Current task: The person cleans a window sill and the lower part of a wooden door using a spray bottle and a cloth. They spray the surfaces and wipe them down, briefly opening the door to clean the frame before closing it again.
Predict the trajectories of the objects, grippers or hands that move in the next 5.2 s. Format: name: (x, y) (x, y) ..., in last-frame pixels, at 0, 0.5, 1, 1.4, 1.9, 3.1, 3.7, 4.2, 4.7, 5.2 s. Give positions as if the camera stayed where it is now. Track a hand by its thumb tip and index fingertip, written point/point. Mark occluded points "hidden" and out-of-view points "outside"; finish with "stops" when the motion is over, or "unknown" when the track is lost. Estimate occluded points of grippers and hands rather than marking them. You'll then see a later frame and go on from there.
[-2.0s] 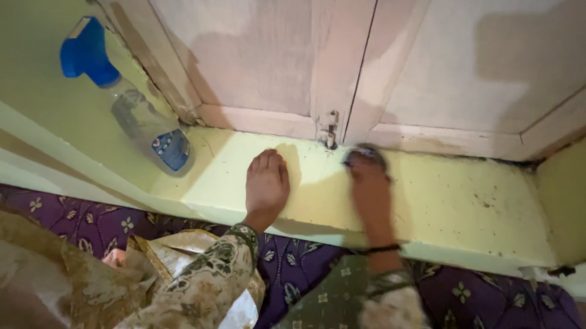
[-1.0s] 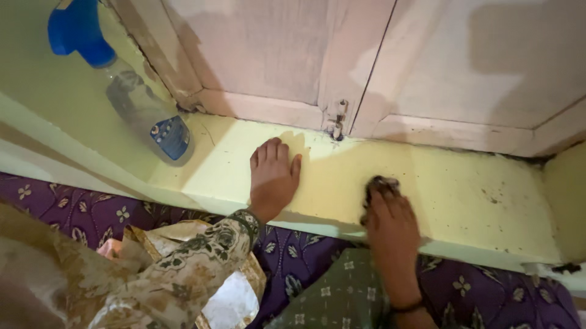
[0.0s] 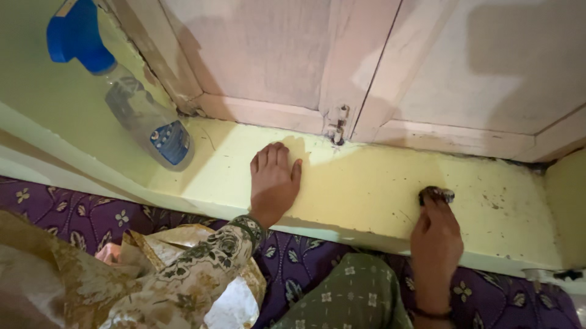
small dark patterned cloth: (436, 197) (384, 207) (384, 211) (395, 221) (397, 223) (328, 219) (335, 227) (304, 183) (331, 198) (306, 151)
left hand: (299, 162)/(283, 146) (298, 165)/(286, 150) (297, 162)/(286, 148) (293, 159)/(279, 143) (252, 171)/(241, 148) (235, 177)/(234, 166) (237, 175)/(237, 166) (233, 176)/(234, 171) (236, 180)/(236, 173) (239, 177)/(234, 169)
right hand: (426, 212)/(427, 201) (379, 233)/(375, 216) (372, 235)/(378, 219) (388, 238)/(390, 223) (392, 243)/(392, 229) (342, 243)/(331, 231) (346, 246)/(338, 239) (305, 201)/(303, 193) (326, 218)/(323, 202) (307, 170)/(297, 155)

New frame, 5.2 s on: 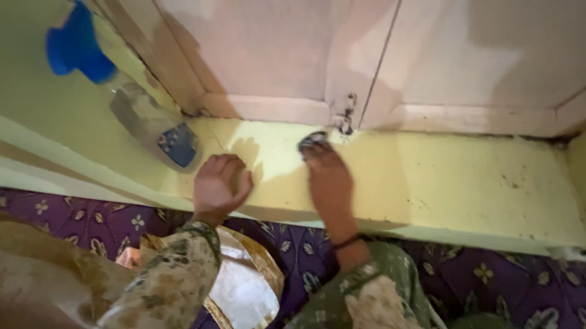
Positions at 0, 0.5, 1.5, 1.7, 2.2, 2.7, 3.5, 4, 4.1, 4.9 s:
small dark patterned cloth: (314, 144) (416, 183) (417, 208) (419, 211) (359, 176) (405, 165) (486, 209) (317, 207) (328, 207) (315, 185)
left hand: (247, 174)/(241, 166) (246, 173)/(241, 168) (299, 175)/(297, 163) (295, 174)/(295, 157) (295, 174)/(294, 163) (300, 175)/(294, 164) (305, 176)/(294, 167) (302, 175)/(292, 167) (303, 176)/(293, 167) (298, 176)/(294, 168)
right hand: (316, 164)/(305, 149) (407, 203)/(408, 186) (411, 237)/(410, 213) (415, 236)/(412, 216) (370, 196)/(369, 183) (394, 188)/(389, 175) (478, 229)/(483, 217) (322, 232)/(315, 215) (333, 231)/(329, 215) (330, 190)/(319, 171)

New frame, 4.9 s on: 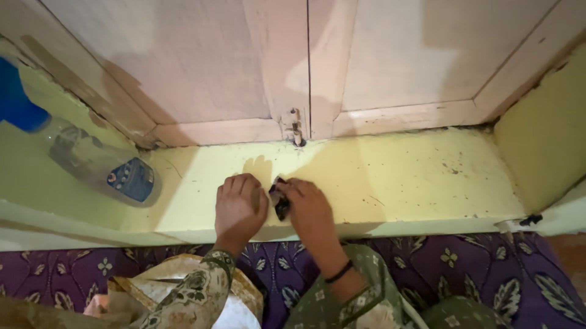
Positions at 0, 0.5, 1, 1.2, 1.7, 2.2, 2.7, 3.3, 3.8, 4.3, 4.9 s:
small dark patterned cloth: (279, 197) (436, 203) (435, 208) (444, 205) (332, 205) (393, 194) (407, 201) (282, 180) (463, 183) (398, 191) (467, 166)
left hand: (262, 191)/(257, 185) (263, 191)/(257, 184) (265, 193)/(257, 183) (268, 195)/(258, 185) (269, 195)/(261, 187) (268, 191)/(260, 185) (267, 191)/(259, 186) (260, 193)/(258, 185) (265, 192)/(262, 184) (267, 190)/(265, 177) (393, 210)/(377, 182)
right hand: (294, 200)/(281, 184) (446, 217)/(450, 194) (452, 222)/(452, 200) (452, 218)/(452, 202) (344, 217)/(335, 200) (396, 206)/(395, 192) (409, 209)/(413, 206) (290, 192)/(286, 176) (465, 197)/(471, 185) (407, 200)/(405, 191) (471, 176)/(472, 165)

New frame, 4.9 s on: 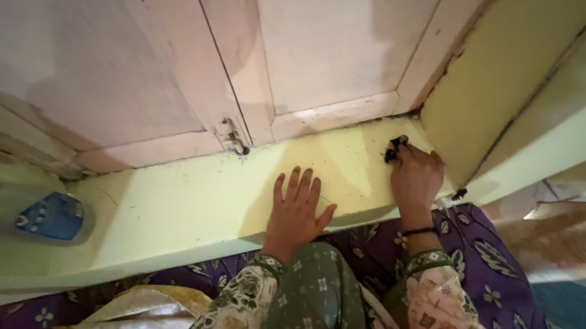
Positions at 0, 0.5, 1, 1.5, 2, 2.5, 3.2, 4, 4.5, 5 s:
clear spray bottle with blue trigger: (14, 206) (14, 206) (14, 206) (14, 206) (14, 206) (14, 206) (14, 206) (14, 206) outside (19, 208)
small dark patterned cloth: (396, 149) (396, 164) (401, 191) (396, 189) (387, 184) (375, 201) (282, 214) (274, 214) (303, 207) (301, 203)
left hand: (333, 203)/(315, 178) (331, 202)/(314, 179) (331, 206)/(316, 184) (328, 204)/(315, 182) (328, 203)/(317, 185) (240, 215)/(241, 201) (205, 215)/(198, 196) (183, 219)/(174, 199) (46, 204)/outside (70, 181)/(46, 158)
right hand: (402, 158)/(401, 148) (406, 171)/(405, 159) (412, 204)/(411, 188) (394, 201)/(401, 188) (380, 195)/(385, 183) (383, 215)/(389, 204) (285, 236)/(276, 229) (271, 237)/(265, 217) (297, 222)/(298, 201) (296, 220)/(295, 198)

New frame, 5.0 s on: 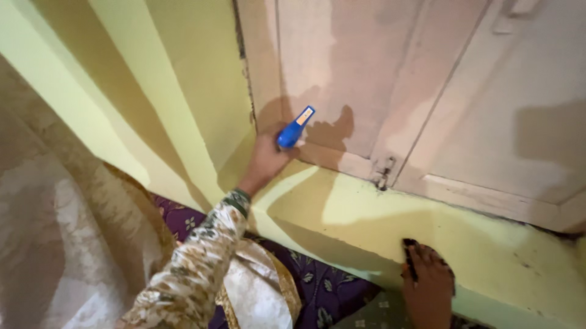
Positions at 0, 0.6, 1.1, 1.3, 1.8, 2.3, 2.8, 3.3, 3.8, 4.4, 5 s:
clear spray bottle with blue trigger: (287, 151) (317, 164) (317, 167) (317, 167) (347, 183) (353, 182) (350, 181) (346, 185) (313, 158) (292, 157) (301, 158)
small dark patterned cloth: (417, 255) (414, 257) (413, 258) (413, 257) (414, 255) (417, 256) (416, 258) (426, 225) (427, 223) (396, 211) (398, 213)
left hand: (294, 149)/(291, 130) (326, 135)/(312, 114) (329, 143)/(322, 118) (329, 141)/(323, 120) (365, 167)/(372, 148) (371, 175)/(383, 157) (367, 168)/(380, 140) (364, 168)/(372, 144) (326, 133)/(325, 110) (302, 140)/(304, 115) (313, 144)/(318, 117)
right hand: (405, 267)/(413, 247) (409, 279)/(410, 248) (406, 278)/(409, 248) (407, 278)/(411, 251) (413, 275)/(413, 250) (416, 276)/(414, 251) (416, 275)/(415, 253) (438, 242)/(430, 220) (440, 240)/(430, 217) (406, 226)/(401, 206) (408, 224)/(403, 208)

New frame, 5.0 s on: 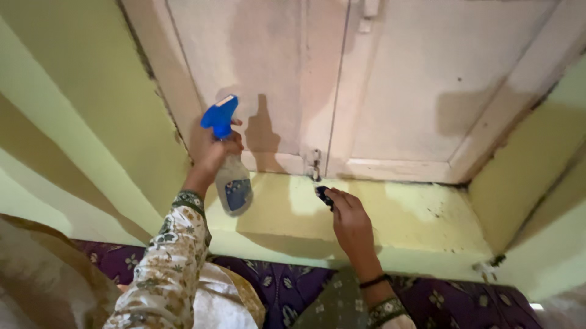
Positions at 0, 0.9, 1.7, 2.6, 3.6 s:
clear spray bottle with blue trigger: (230, 164) (230, 165) (211, 162) (178, 157) (181, 158)
small dark patterned cloth: (325, 196) (316, 217) (317, 217) (319, 219) (338, 67)
left hand: (238, 150)/(238, 123) (237, 146)/(235, 134) (223, 157)/(198, 139) (195, 199)/(168, 187) (282, 204)/(276, 183)
right hand: (335, 204)/(328, 190) (322, 227)/(320, 213) (322, 229)/(321, 214) (325, 228)/(324, 214) (336, 80)/(328, 64)

